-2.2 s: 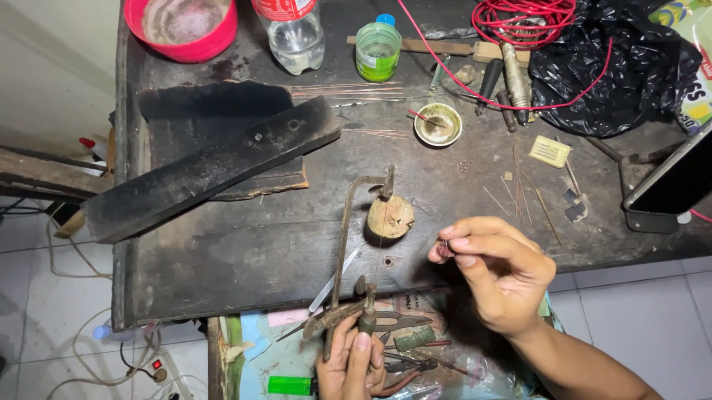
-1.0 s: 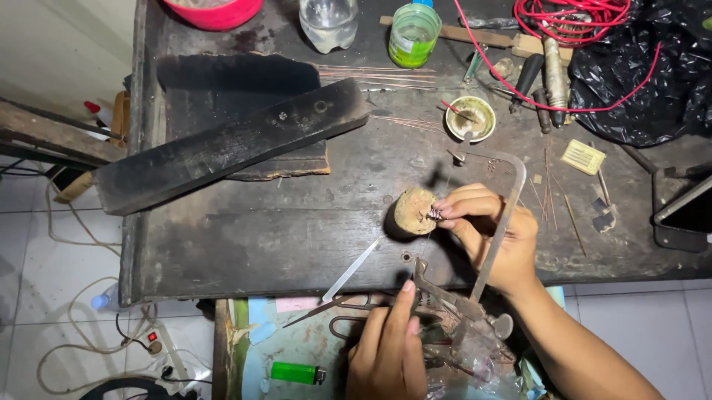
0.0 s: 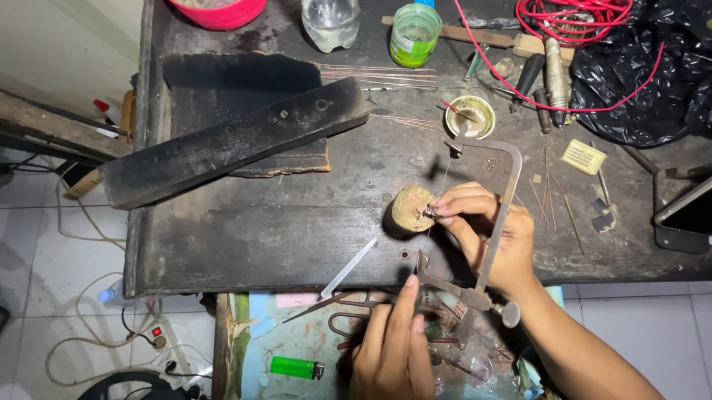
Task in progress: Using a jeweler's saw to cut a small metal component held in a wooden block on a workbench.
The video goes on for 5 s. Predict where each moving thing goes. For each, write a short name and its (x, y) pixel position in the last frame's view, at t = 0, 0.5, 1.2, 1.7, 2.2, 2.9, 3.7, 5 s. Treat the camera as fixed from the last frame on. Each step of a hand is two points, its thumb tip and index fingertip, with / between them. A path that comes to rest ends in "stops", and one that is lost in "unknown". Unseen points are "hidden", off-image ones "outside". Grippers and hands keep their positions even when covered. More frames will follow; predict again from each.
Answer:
jeweler's saw: (461, 283) (455, 284) (452, 295) (450, 303) (452, 291) (452, 289) (449, 291) (447, 305)
left hand: (409, 318)/(411, 303) (413, 316)/(412, 278) (405, 324)/(408, 293) (402, 329)/(404, 296) (400, 317)/(403, 286) (403, 315)/(404, 298) (400, 318)/(399, 296) (401, 330)/(401, 297)

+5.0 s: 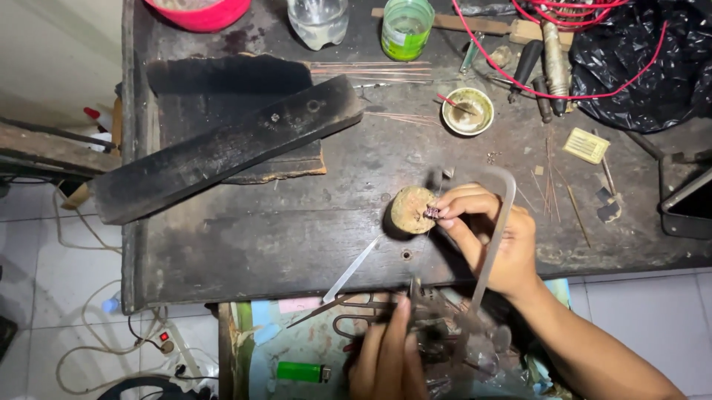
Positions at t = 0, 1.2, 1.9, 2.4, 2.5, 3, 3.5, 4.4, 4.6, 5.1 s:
jeweler's saw: (454, 307) (449, 311) (456, 293) (453, 291) (446, 298) (400, 288) (382, 285) (380, 292) (378, 295) (375, 302)
left hand: (408, 334)/(407, 300) (404, 340)/(406, 308) (413, 323)/(414, 291) (413, 323)/(412, 287) (410, 327)/(411, 295) (399, 353)/(406, 317) (396, 333)/(410, 299) (394, 343)/(406, 311) (394, 348)/(406, 315) (393, 354)/(399, 322)

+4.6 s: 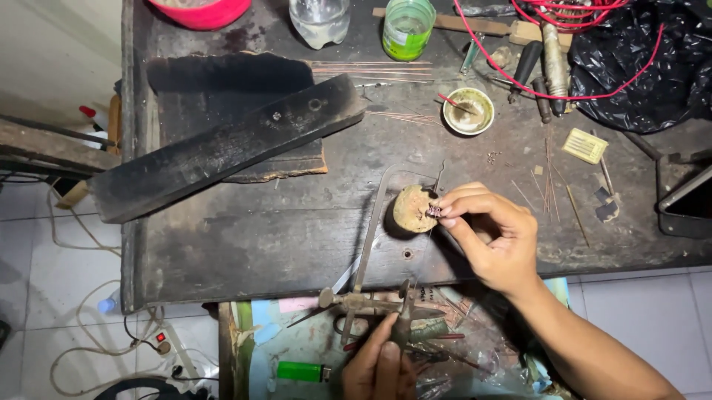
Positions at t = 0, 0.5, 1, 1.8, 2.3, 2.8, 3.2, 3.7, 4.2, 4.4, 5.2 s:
jeweler's saw: (376, 296) (373, 302) (329, 296) (256, 285) stops
small copper metal component: (434, 211) (434, 212) (485, 213) (543, 290) (537, 286) (464, 320) (452, 332) hidden hidden hidden hidden
folded greenish sandpaper: (429, 329) (429, 329) (429, 329) (435, 331) (434, 342) (474, 375) (444, 343) (457, 353) (458, 353) (468, 376) (469, 367)
right hand: (444, 218)/(449, 218) (444, 219)/(448, 219) (492, 222)/(508, 223) (532, 302)/(593, 310) (529, 296)/(577, 291) (464, 333)/(462, 316) (457, 340)/(467, 317) (475, 328)/(452, 310) (457, 346)/(456, 301) (449, 346)/(454, 291) (463, 333)/(444, 307)

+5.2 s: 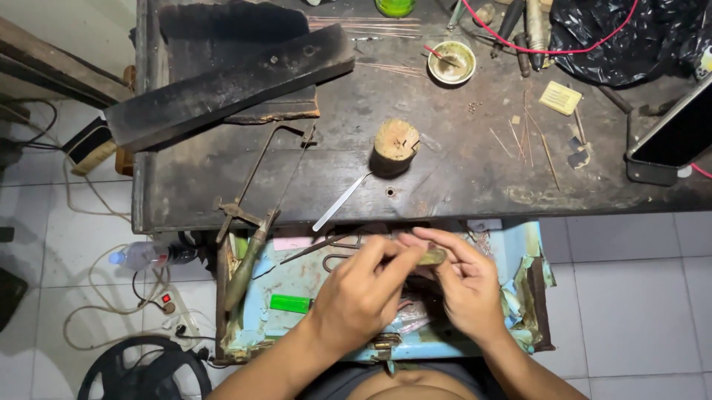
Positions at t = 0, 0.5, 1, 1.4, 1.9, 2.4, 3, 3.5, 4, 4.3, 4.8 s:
folded greenish sandpaper: (428, 256) (423, 244) (426, 261) (421, 252) (380, 220) (399, 230) (363, 297) (385, 382) (363, 372) (344, 398) outside
light blue tool drawer: (383, 289) (383, 289) (383, 289) (383, 289) (383, 289) (383, 289) (383, 289) (387, 320) (379, 332) stops
left hand: (389, 255)/(409, 233) (385, 253)/(401, 223) (377, 257)/(418, 239) (376, 252)/(406, 227) (365, 231)/(373, 213) (378, 241)/(382, 219) (345, 307)/(358, 293) (379, 398)/(379, 371) outside/(371, 371) outside outside
right hand: (433, 249)/(418, 230) (444, 248)/(424, 235) (429, 266)/(431, 234) (429, 257)/(425, 229) (430, 257)/(423, 244) (428, 255)/(430, 239) (416, 255)/(417, 228) (415, 287)/(415, 270) (369, 229)/(390, 241) (378, 232)/(387, 239) (392, 258)/(378, 247)

